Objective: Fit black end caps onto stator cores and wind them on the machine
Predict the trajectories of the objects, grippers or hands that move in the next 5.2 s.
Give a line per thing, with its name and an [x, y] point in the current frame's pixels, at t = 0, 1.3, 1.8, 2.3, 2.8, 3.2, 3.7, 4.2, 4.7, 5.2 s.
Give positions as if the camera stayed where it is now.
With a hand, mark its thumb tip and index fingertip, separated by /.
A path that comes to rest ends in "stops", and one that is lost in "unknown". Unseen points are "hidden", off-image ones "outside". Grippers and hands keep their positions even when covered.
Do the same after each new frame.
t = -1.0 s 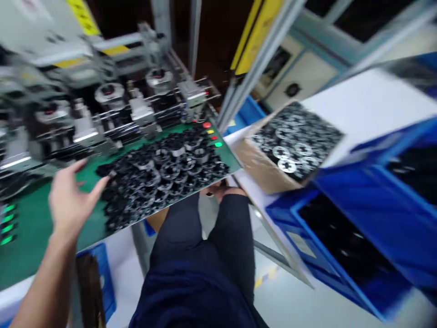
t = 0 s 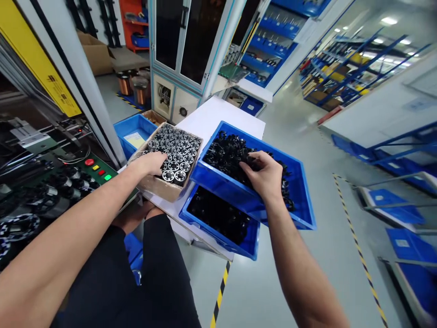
steel stator core: hidden [94, 314] [106, 309] [107, 296] [90, 292] [80, 297] [87, 294] [91, 298] [77, 314] [80, 316]
steel stator core: hidden outside outside outside [94, 323] outside outside outside outside outside
black plastic end cap: hidden [108, 314] [118, 309] [119, 293] [94, 284] [95, 287] [100, 286] [103, 292] [91, 308] [95, 310]
black plastic end cap: hidden [126, 304] [135, 295] [134, 287] [124, 314] [105, 322] [110, 319] [105, 327] outside outside
left hand: [161, 173]/[166, 163] [77, 306]/[121, 272] [90, 314]/[129, 267] [111, 299]/[130, 269] [70, 283]/[108, 270] [38, 293]/[104, 271] [47, 289]/[111, 269] [71, 289]/[113, 273] [67, 305]/[108, 287] [70, 308]/[112, 289]
right hand: [239, 161]/[244, 158] outside/[104, 318] outside/[117, 307] [121, 320]/[120, 296] outside/[129, 314] outside/[104, 310] outside/[102, 316] outside/[108, 315] [121, 324]/outside [131, 321]/outside

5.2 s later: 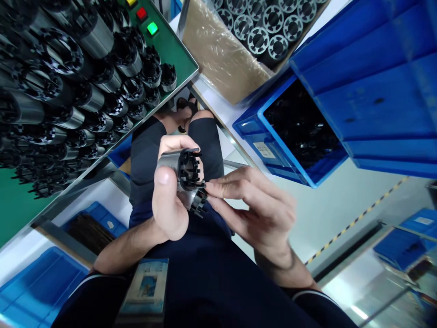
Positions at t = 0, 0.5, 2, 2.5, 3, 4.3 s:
steel stator core: [172, 169] [170, 159] [186, 167] [194, 166] [192, 168] [206, 174]
steel stator core: [188, 197] [184, 186] [188, 185] [195, 187] [193, 188] [210, 203]
black plastic end cap: [190, 169] [184, 156] hidden hidden hidden hidden
black plastic end cap: [199, 201] [197, 187] hidden hidden hidden hidden
black plastic end cap: hidden hidden hidden [323, 144] [332, 143] [222, 178]
left hand: [165, 154]/[198, 157] [161, 142]/[189, 144] [182, 159]/[193, 161] [200, 154]/[196, 160] [198, 156]/[195, 162] [203, 170]/[226, 153]
right hand: [209, 190]/[207, 194] [200, 203]/[196, 183] [305, 147]/[297, 139] [312, 142]/[316, 144] [320, 146]/[323, 144] [225, 178]/[225, 181]

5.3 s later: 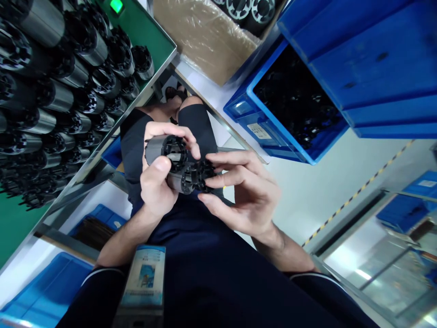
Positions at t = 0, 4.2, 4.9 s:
left hand: [171, 145]/[179, 139] [87, 146]/[73, 142] outside
right hand: [195, 195]/[204, 185] outside outside

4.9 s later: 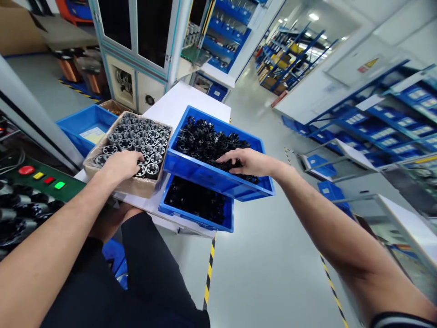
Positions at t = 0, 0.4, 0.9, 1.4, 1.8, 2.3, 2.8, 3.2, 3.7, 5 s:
steel stator core: hidden [129, 149] [117, 274] [94, 316] outside outside outside outside outside outside
steel stator core: hidden [130, 162] [108, 305] outside outside outside outside outside outside outside
black plastic end cap: hidden hidden hidden [216, 173] outside outside outside outside outside outside
black plastic end cap: hidden hidden hidden [223, 166] [101, 319] outside outside outside outside outside
left hand: [138, 169]/[142, 164] [129, 158]/[126, 152] [116, 262]/[121, 249] [86, 300]/[108, 290] outside/[100, 289] outside/[104, 303] outside/[114, 310] outside/[67, 313] outside/[73, 309] outside/[90, 303]
right hand: [230, 172]/[216, 164] [229, 166]/[221, 160] [243, 160]/[235, 145] [208, 185]/[213, 159] outside outside outside outside outside outside

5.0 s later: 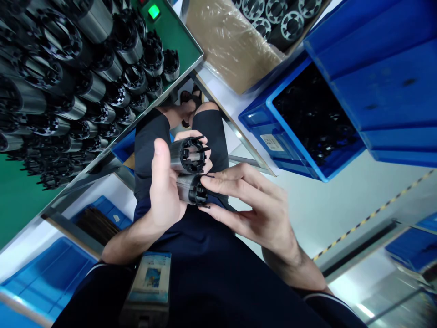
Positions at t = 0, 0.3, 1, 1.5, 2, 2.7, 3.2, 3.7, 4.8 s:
steel stator core: [178, 156] [182, 157] [175, 145] [194, 171] [196, 169] [201, 164] [197, 174] [200, 181] [178, 162]
steel stator core: [184, 189] [188, 187] [206, 196] [193, 189] [197, 189] [206, 190] [208, 202] [202, 210] [194, 189]
black plastic end cap: [193, 155] [197, 156] [162, 143] hidden hidden hidden hidden hidden hidden
black plastic end cap: [198, 190] [201, 190] [207, 181] hidden hidden hidden hidden hidden hidden
black plastic end cap: hidden hidden hidden hidden hidden [298, 126] [216, 174] [217, 187] [189, 163]
black plastic end cap: hidden hidden hidden hidden hidden [326, 119] [234, 176] [236, 186] [257, 167]
left hand: [150, 125]/[198, 144] [162, 125]/[201, 145] [183, 150]/[166, 136] [193, 166]/[206, 167] unknown
right hand: [202, 206]/[196, 181] [205, 205]/[194, 188] [198, 209]/[206, 176] [283, 113]/[273, 107] [295, 106]/[280, 97] [297, 138]/[320, 108] [214, 192]/[223, 171] [220, 206]/[214, 209] [237, 192]/[260, 156]

